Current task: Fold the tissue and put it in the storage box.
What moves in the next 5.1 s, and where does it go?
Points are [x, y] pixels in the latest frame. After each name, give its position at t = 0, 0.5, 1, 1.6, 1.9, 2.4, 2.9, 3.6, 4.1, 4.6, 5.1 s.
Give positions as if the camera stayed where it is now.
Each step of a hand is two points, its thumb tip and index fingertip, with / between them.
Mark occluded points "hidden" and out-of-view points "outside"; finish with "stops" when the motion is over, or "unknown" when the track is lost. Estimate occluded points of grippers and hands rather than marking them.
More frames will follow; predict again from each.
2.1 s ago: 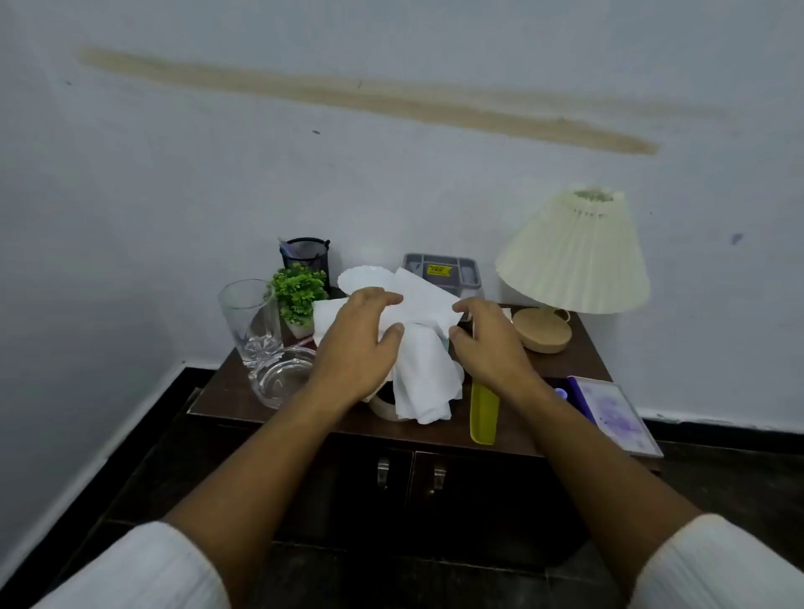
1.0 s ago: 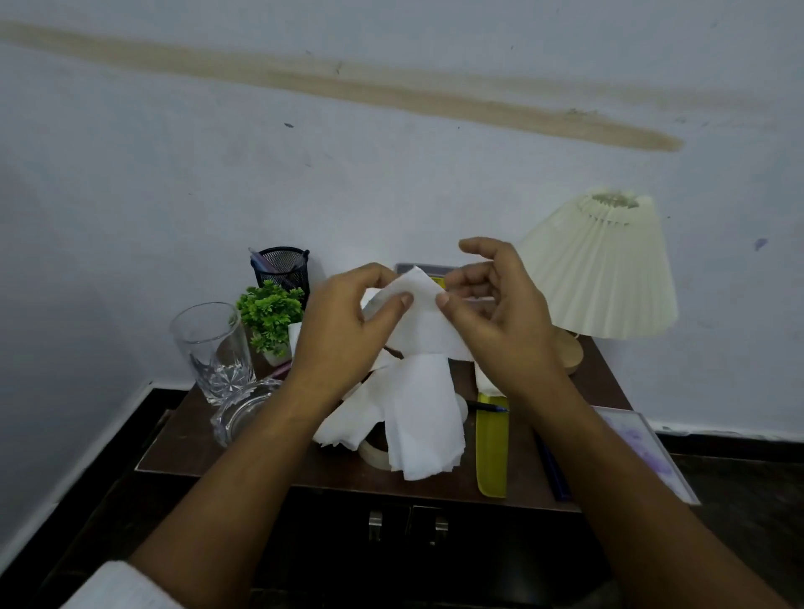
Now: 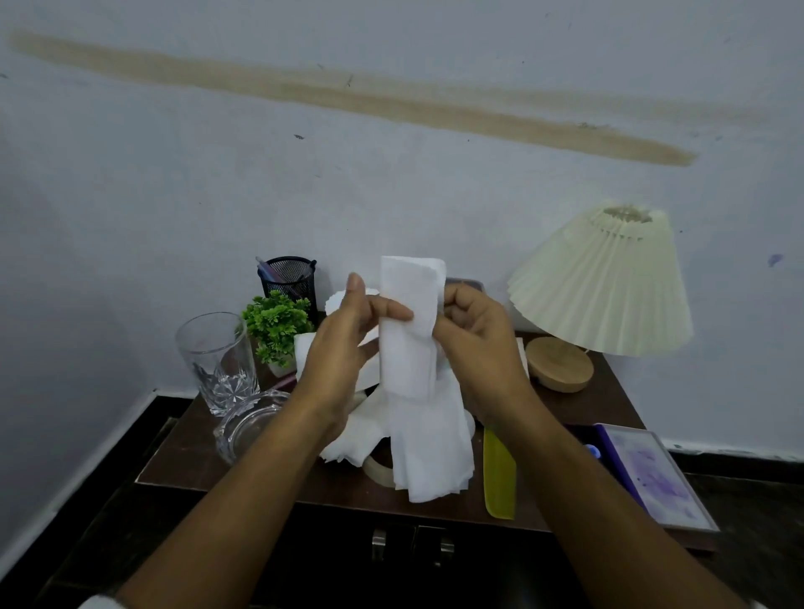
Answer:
white paper tissue: [411, 326] [421, 327] [421, 322] [461, 245] [452, 237] [450, 247] [450, 258] [445, 261] [438, 270] stops
left hand: [374, 289]/[411, 318] [402, 335]/[408, 298] [397, 343]/[407, 289] [418, 283]/[432, 253] [415, 291]/[431, 258] [417, 292]/[429, 274] [421, 286]/[429, 271] [417, 289]/[417, 264] [398, 320]/[411, 301] [385, 328]/[415, 311] [385, 326]/[408, 302]
right hand: [423, 308]/[416, 298] [434, 333]/[447, 317] [447, 344]/[431, 326] [459, 304]/[459, 255] [456, 299]/[454, 251] [457, 301]/[450, 278] [457, 299]/[453, 294] [448, 320]/[453, 292] [469, 341]/[464, 321] [478, 337]/[472, 323] [479, 344]/[473, 322]

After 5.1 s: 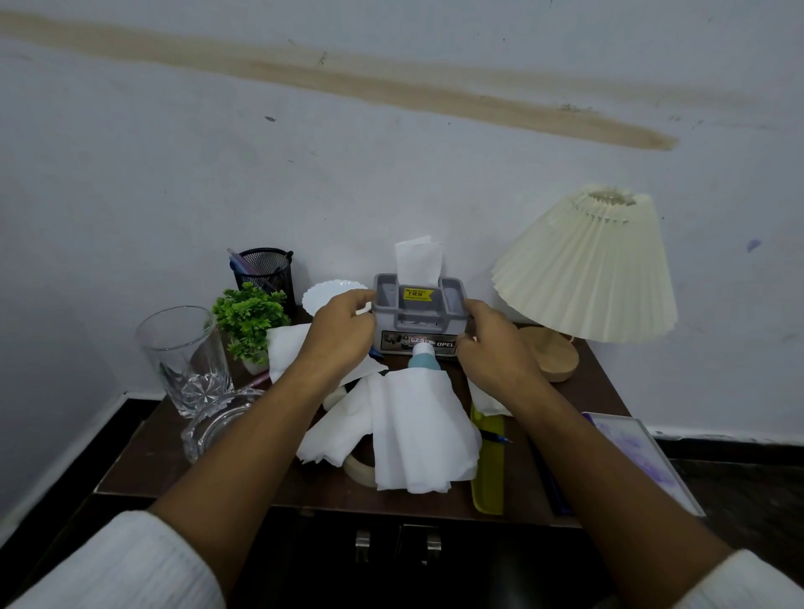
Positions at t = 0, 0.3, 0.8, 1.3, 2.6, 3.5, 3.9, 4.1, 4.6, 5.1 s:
white paper tissue: [422, 429] [422, 429] [429, 402] [423, 371] [434, 362] [454, 346] [399, 319] [418, 346] [417, 349] [424, 342]
left hand: [366, 318]/[390, 293] [381, 350]/[390, 334] [382, 371]/[409, 304] [368, 318]/[378, 304] [393, 335]/[400, 304] [388, 302]/[408, 298] [350, 288]/[359, 279] [376, 306]/[358, 266] [371, 316]/[375, 301] [348, 276]/[349, 260]
right hand: [464, 335]/[457, 312] [433, 363]/[451, 348] [429, 353]/[422, 342] [448, 298]/[429, 302] [459, 314]/[446, 300] [492, 305]/[476, 276] [456, 309]/[461, 264] [463, 315]/[463, 268] [446, 339]/[459, 313] [433, 339]/[431, 334]

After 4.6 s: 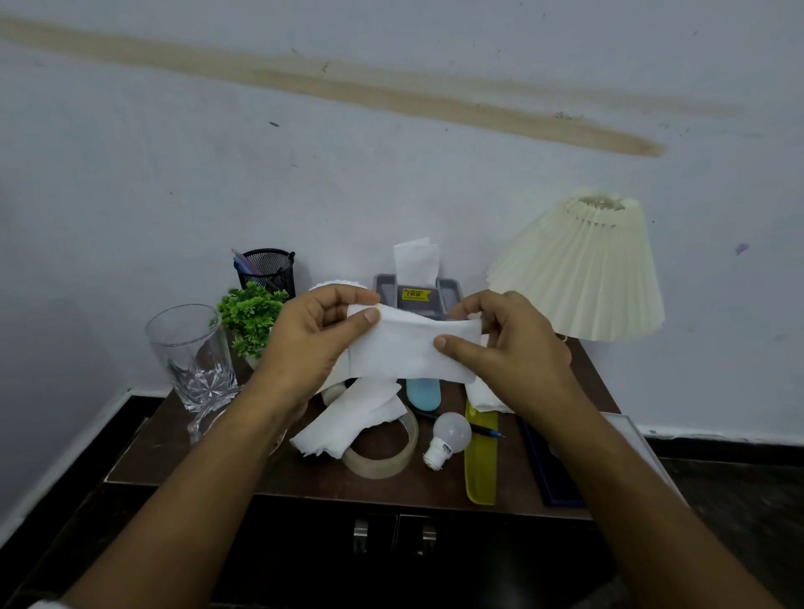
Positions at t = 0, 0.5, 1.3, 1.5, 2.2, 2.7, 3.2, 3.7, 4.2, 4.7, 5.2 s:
white paper tissue: [413, 345] [420, 339] [396, 380] [404, 379] [423, 385] [413, 393] [376, 357] [399, 363] [401, 340] [424, 261] [419, 259]
left hand: [370, 314]/[374, 300] [348, 276]/[349, 261] [394, 317]/[402, 314] [393, 323]/[391, 298] [402, 329]/[408, 323] [396, 319]/[409, 332] [350, 298]/[364, 305] [382, 312]/[390, 293] [375, 326]/[373, 283] [340, 256]/[356, 269] [340, 258]/[366, 269]
right hand: [441, 336]/[454, 312] [429, 337]/[427, 332] [424, 335]/[438, 318] [437, 325]/[448, 315] [418, 329]/[417, 354] [409, 339]/[407, 367] [414, 353]/[417, 379] [404, 360]/[408, 346] [425, 349]/[412, 335] [410, 290]/[416, 257] [403, 274]/[415, 252]

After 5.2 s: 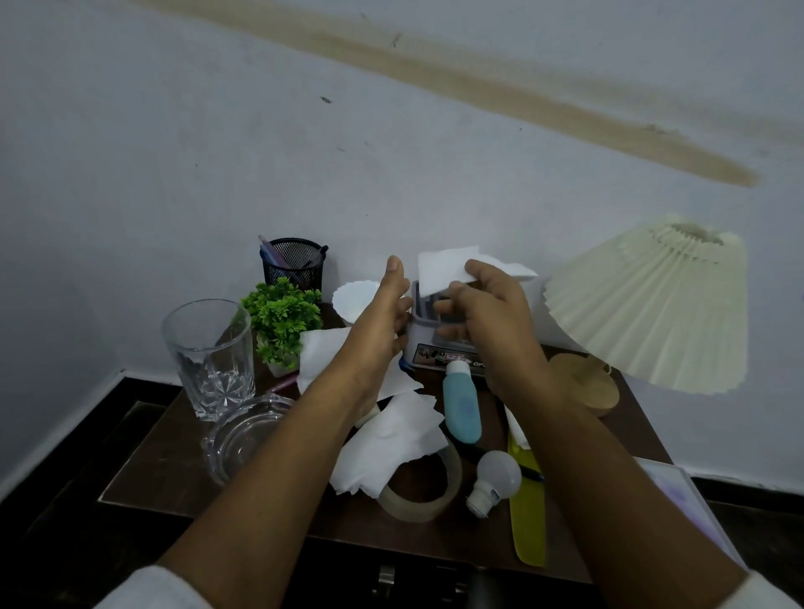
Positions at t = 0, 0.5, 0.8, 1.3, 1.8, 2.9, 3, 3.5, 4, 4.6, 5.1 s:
white paper tissue: [472, 271] [447, 286] [426, 282] [419, 281] stops
white paper tissue: [329, 358] [329, 358] [329, 358] [329, 358] [329, 358] [379, 364] [381, 365] [449, 355] [506, 399] [550, 403] [528, 414]
left hand: [393, 264]/[413, 276] [393, 263]/[411, 276] [392, 262]/[411, 277] [398, 264]/[409, 280] [402, 269]/[416, 282] [350, 356]/[359, 324] [350, 350]/[361, 318] [449, 341]/[443, 314] [506, 390]/[491, 361] [547, 395]/[518, 362] [518, 366]/[525, 369]
right hand: [458, 288]/[469, 264] [430, 320]/[428, 300] [430, 313]/[424, 290] [477, 336]/[477, 309] [492, 348]/[497, 313] [458, 387]/[434, 372] [464, 390]/[439, 375] [478, 380]/[490, 341] [514, 398]/[507, 371] [562, 394]/[571, 364] [524, 415]/[532, 380]

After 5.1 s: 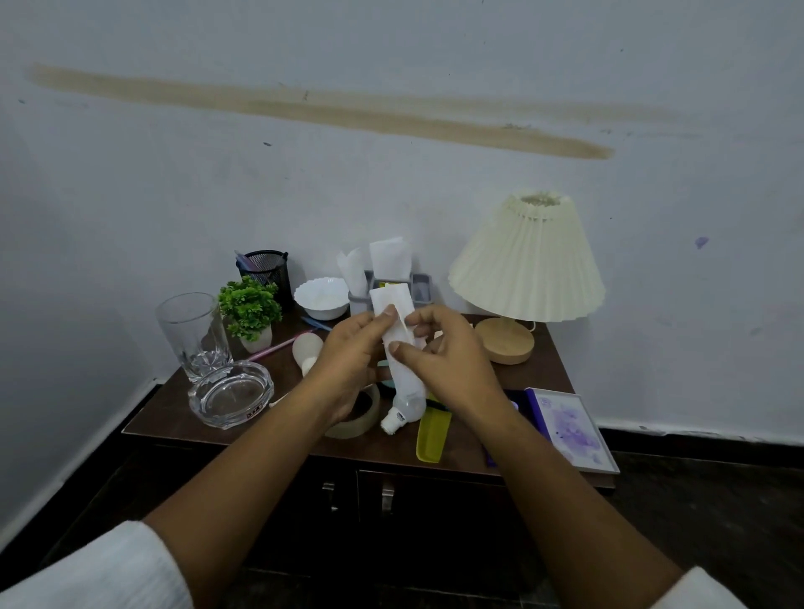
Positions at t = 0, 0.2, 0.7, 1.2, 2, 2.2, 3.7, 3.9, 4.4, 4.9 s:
white paper tissue: [400, 342] [378, 332] [358, 328] [313, 349] [317, 347] [322, 355] [414, 258] [411, 258] [405, 265] [406, 268]
left hand: [391, 309]/[407, 315] [371, 318]/[381, 311] [352, 326]/[346, 300] [314, 313]/[319, 316] [307, 300]/[314, 305] [326, 306]/[340, 309] [325, 256]/[355, 264] [325, 256]/[356, 264] [326, 256]/[357, 268] [325, 257]/[351, 270]
right hand: [393, 341]/[405, 319] [394, 325]/[395, 314] [369, 313]/[377, 308] [322, 322]/[320, 330] [366, 356]/[367, 345] [354, 365]/[343, 358] [399, 305]/[410, 280] [391, 311]/[401, 295] [389, 304]/[409, 284] [392, 311]/[413, 293]

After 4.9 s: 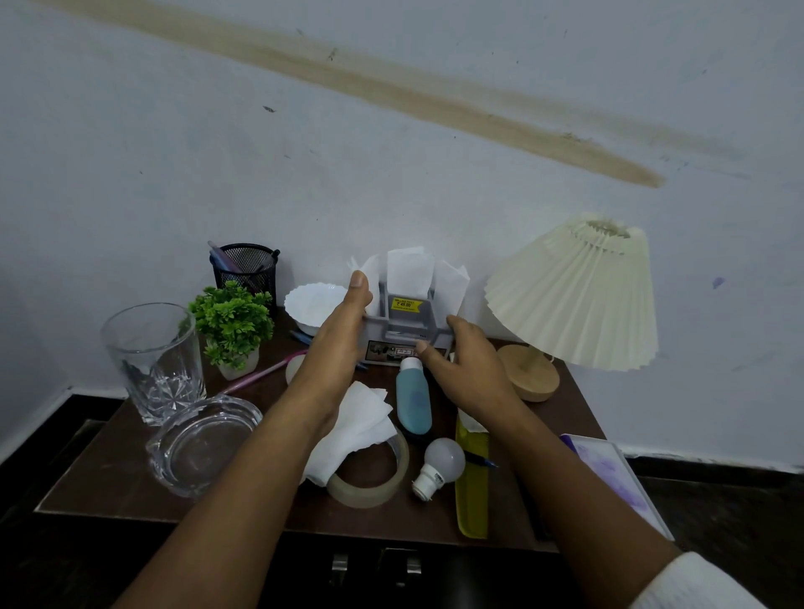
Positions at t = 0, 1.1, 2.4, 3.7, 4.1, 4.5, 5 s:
white paper tissue: [352, 428] [341, 438] [363, 364] [413, 419] [399, 434] [384, 431] [386, 422]
left hand: [359, 275]/[375, 286] [355, 340]/[366, 346] [348, 334]/[364, 331] [379, 373]/[391, 368] [363, 362]/[393, 371] [361, 358]/[398, 363] [365, 354]/[402, 355]
right hand: [421, 340]/[441, 317] [384, 386]/[373, 380] [417, 373]/[421, 379] [453, 342]/[457, 357] [411, 359]/[400, 353] [419, 350]/[381, 360] [432, 358]/[419, 362]

